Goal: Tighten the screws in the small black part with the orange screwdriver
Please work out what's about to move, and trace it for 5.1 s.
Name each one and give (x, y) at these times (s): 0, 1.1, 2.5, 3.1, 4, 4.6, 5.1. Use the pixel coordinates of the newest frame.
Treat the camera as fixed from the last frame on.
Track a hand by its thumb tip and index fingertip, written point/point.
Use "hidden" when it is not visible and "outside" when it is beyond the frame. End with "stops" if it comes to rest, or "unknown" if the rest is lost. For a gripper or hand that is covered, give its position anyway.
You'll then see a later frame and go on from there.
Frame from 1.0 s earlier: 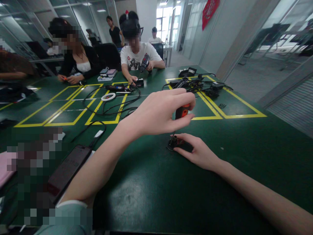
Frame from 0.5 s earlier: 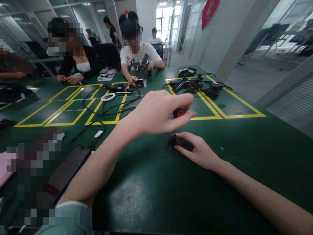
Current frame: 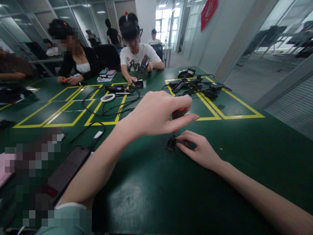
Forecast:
orange and black screwdriver: (177, 116) (178, 116) (173, 117) (177, 126) (175, 121) (176, 116) (177, 116)
small black part: (174, 143) (174, 144) (174, 146) (179, 148) (176, 150) (172, 147) (172, 147)
left hand: (190, 116)/(180, 118) (184, 114)/(183, 117) (189, 120)/(181, 117) (184, 124)/(190, 122) (182, 124)/(191, 117) (180, 119)/(188, 109) (178, 118)/(190, 110)
right hand: (177, 143)/(175, 143) (179, 145)/(177, 147) (177, 149)/(173, 145) (177, 150)/(174, 149) (176, 152)/(173, 152) stops

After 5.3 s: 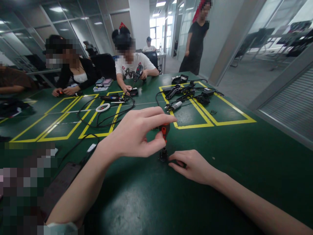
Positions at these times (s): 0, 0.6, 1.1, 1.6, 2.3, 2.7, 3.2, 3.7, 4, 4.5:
left hand: (159, 133)/(176, 126) (162, 134)/(177, 125) (163, 132)/(174, 125) (173, 137)/(161, 135) (161, 134)/(173, 129) (173, 136)/(163, 134) (173, 136)/(159, 137) (166, 137)/(173, 132) (171, 135)/(178, 124) (168, 132)/(176, 130)
right hand: (170, 164)/(169, 164) (170, 164)/(168, 164) (170, 164)/(168, 164) (170, 165)/(169, 164) (171, 165)/(169, 164) (170, 165)/(169, 164) (170, 165)/(169, 164) (170, 164)/(169, 165) (171, 163)/(169, 163) (171, 161)/(166, 153)

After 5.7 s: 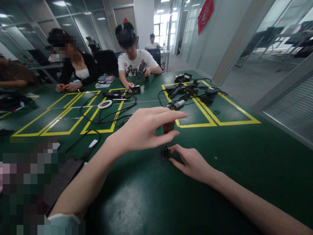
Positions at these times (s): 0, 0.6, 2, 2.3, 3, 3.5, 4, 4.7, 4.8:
orange and black screwdriver: (168, 129) (165, 125) (164, 129) (164, 129) (165, 135) (164, 137) stops
left hand: (174, 131)/(187, 118) (168, 125)/(186, 113) (167, 132)/(174, 127) (176, 134)/(166, 130) (168, 134)/(171, 132) (167, 134)/(176, 132) (168, 133)/(175, 133) (170, 130)/(174, 134) (171, 132)/(175, 135)
right hand: (172, 159)/(169, 155) (166, 155)/(161, 144) (167, 166)/(160, 150) (164, 165)/(160, 149) (167, 157)/(164, 152) (168, 158)/(163, 150) (170, 157)/(161, 145) (171, 158)/(163, 146) (173, 155)/(168, 142)

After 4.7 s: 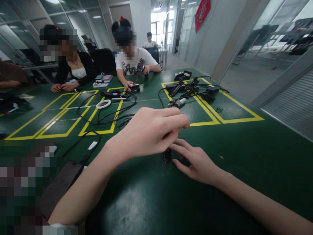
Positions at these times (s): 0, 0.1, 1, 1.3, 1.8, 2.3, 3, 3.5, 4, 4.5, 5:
orange and black screwdriver: (167, 136) (167, 136) (169, 140) (168, 142) (169, 136) (167, 133) (164, 124) (170, 128) (164, 127) (164, 126) (166, 125)
left hand: (176, 129)/(179, 134) (177, 132)/(180, 135) (171, 131)/(185, 133) (173, 135)/(188, 133) (172, 133)/(181, 135) (171, 131)/(179, 133) (165, 125)/(183, 126) (179, 129)/(188, 123) (175, 128)/(187, 124) (176, 128)/(188, 115) (177, 127)/(182, 121)
right hand: (175, 159)/(166, 146) (176, 155)/(172, 142) (174, 160)/(164, 148) (172, 157)/(164, 151) (172, 155)/(164, 148) (172, 154)/(163, 146) (172, 155)/(163, 144) (173, 156)/(163, 145) (173, 156)/(163, 145) (175, 154)/(166, 141) (173, 155)/(165, 148)

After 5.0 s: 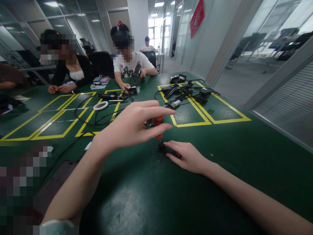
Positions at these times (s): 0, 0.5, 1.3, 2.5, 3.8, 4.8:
left hand: (168, 125)/(173, 121) (165, 121)/(157, 130) (165, 127)/(162, 134) (171, 122)/(166, 126) (168, 120)/(160, 129) (170, 115)/(160, 127)
right hand: (167, 154)/(160, 147) (168, 154)/(160, 147) (168, 155)/(160, 147) (177, 140)/(182, 154) (166, 153)/(160, 146) (166, 153)/(160, 146)

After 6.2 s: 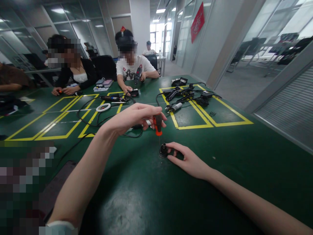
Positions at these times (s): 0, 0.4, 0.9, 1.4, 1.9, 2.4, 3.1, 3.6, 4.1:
left hand: (165, 112)/(164, 122) (169, 112)/(166, 117) (165, 111)/(165, 118) (170, 110)/(166, 113) (164, 107)/(165, 120) (170, 113)/(166, 114) (176, 124)/(164, 122) (160, 127)/(165, 126) (160, 126)/(164, 128)

